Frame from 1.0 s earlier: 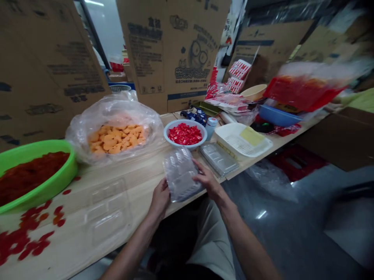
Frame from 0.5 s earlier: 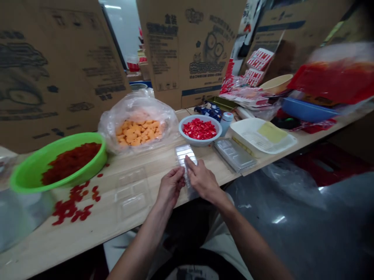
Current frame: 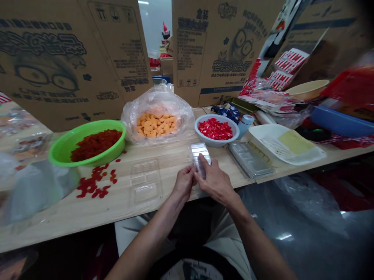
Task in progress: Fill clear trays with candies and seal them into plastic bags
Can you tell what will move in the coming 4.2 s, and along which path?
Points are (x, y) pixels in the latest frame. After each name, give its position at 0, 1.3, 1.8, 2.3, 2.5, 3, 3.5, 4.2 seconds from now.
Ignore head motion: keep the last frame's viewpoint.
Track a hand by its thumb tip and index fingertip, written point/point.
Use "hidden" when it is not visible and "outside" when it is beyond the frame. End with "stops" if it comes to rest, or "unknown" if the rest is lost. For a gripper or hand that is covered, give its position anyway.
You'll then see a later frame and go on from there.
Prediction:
stack of clear plastic trays: (200, 159) (290, 120) hidden hidden hidden hidden hidden (275, 145)
clear plastic tray: (145, 182) (146, 179) (161, 176) stops
clear plastic tray: hidden (184, 174) (184, 174) (191, 174) (193, 174) (193, 173) (192, 174) (190, 170)
small pile of red gummies: (96, 182) (96, 182) (96, 182) (96, 182) (89, 189) (111, 186) (115, 181) (115, 181)
left hand: (201, 167)/(198, 171) (174, 199)/(172, 180) (186, 194)/(184, 182) (168, 194)/(168, 182) (110, 177)/(109, 173) (93, 186)/(86, 183) (81, 188)/(89, 185) (121, 163)/(126, 161)
right hand: (197, 171)/(200, 154) (291, 126)/(305, 111) unknown

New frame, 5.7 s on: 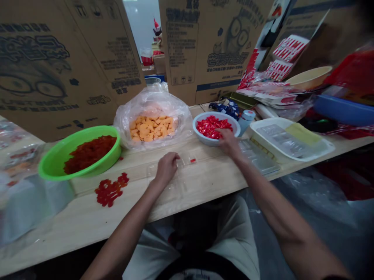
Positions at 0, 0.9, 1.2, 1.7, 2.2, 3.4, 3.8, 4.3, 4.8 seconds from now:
handful of red wrapped candies: hidden hidden (169, 168) (169, 171) (165, 171) (183, 174) (187, 167) (190, 168) (186, 171)
left hand: (173, 162)/(179, 161) (177, 179)/(176, 168) (166, 166)/(166, 166) (152, 176)/(152, 179) (147, 179)/(152, 177) (174, 170)/(177, 165) (188, 160)/(189, 158) (186, 173)/(187, 167) (184, 184)/(181, 170)

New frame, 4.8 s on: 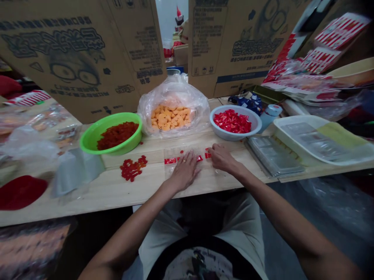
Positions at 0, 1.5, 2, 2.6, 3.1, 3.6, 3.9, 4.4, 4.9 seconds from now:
clear plastic tray: (210, 160) (202, 159) (206, 158) stops
handful of red wrapped candies: (199, 158) (190, 156) stops
orange candy pieces: hidden hidden hidden hidden hidden hidden (152, 123) (164, 144) (179, 168)
orange candy pieces: hidden hidden hidden hidden hidden hidden (186, 118) (181, 171) (182, 175)
left hand: (197, 168)/(195, 156) (206, 172)/(203, 158) (193, 180)/(195, 170) (198, 189)/(202, 175) (160, 121)/(162, 119) (162, 129)/(163, 125) (156, 127)/(155, 121) (163, 148)/(164, 143) (179, 170)/(181, 168)
right hand: (214, 157)/(209, 154) (205, 168)/(203, 155) (220, 171)/(215, 160) (213, 177)/(204, 171) (184, 125)/(179, 120) (185, 130)/(182, 127) (186, 117)/(186, 117) (191, 175)/(183, 175) (188, 177)/(185, 173)

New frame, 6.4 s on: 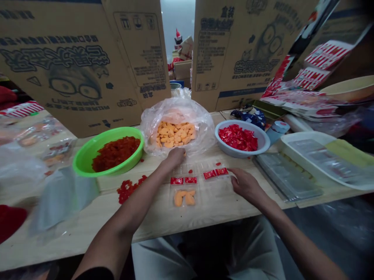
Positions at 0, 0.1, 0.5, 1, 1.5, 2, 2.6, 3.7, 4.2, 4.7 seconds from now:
orange candy pieces: (182, 152) (182, 151) (172, 148) (208, 178) (225, 186) (224, 185) (225, 186) (227, 194) (226, 191) (220, 199)
orange candy pieces: hidden hidden (188, 136) (227, 162) (236, 178) (228, 184) hidden (229, 192) (227, 186) hidden
left hand: (183, 158)/(185, 156) (182, 155)/(185, 150) (174, 148)/(173, 149) (207, 175)/(203, 168) (225, 192)/(228, 188) (219, 181)/(224, 181) (218, 196)/(219, 197) (223, 199)/(223, 200) (223, 199)/(222, 198) (199, 187)/(196, 173)
right hand: (232, 178)/(225, 170) (216, 161)/(207, 156) (184, 142)/(183, 139) (231, 159)/(230, 162) (242, 181)/(238, 178) (237, 187)/(224, 177) (234, 186)/(229, 181) (232, 185)/(228, 184) (241, 205)/(224, 196) (216, 181)/(215, 169)

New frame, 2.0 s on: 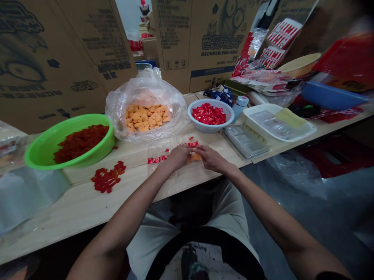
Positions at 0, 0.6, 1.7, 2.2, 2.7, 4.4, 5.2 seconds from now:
clear plastic tray: (159, 162) (159, 162) (159, 162) (159, 162) (162, 166) (163, 170) (163, 170)
clear plastic tray: (191, 150) (191, 150) (191, 150) (191, 150) (190, 156) stops
orange candy pieces: (192, 156) (191, 157) (193, 162) (192, 160) (188, 166) stops
orange candy pieces: (198, 156) hidden (199, 162) (196, 158) hidden (197, 164) (197, 164)
pinch of red gummies: hidden hidden hidden hidden hidden (68, 134) (152, 156)
left hand: (189, 155)/(194, 154) (188, 167)/(190, 168) (192, 168)/(193, 170) (193, 168)/(193, 168) (172, 163)/(169, 152) (73, 133)/(74, 131) (152, 155)/(154, 155)
right hand: (204, 157)/(194, 151) (203, 156)/(199, 154) (200, 157)/(198, 157) (208, 170)/(195, 167) (187, 155)/(187, 146) (208, 153)/(204, 147) (168, 168)/(166, 157)

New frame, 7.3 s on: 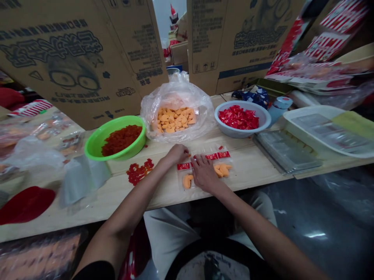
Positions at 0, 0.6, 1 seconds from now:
left hand: (188, 155)/(188, 156) (186, 147)/(189, 146) (186, 151)/(187, 151)

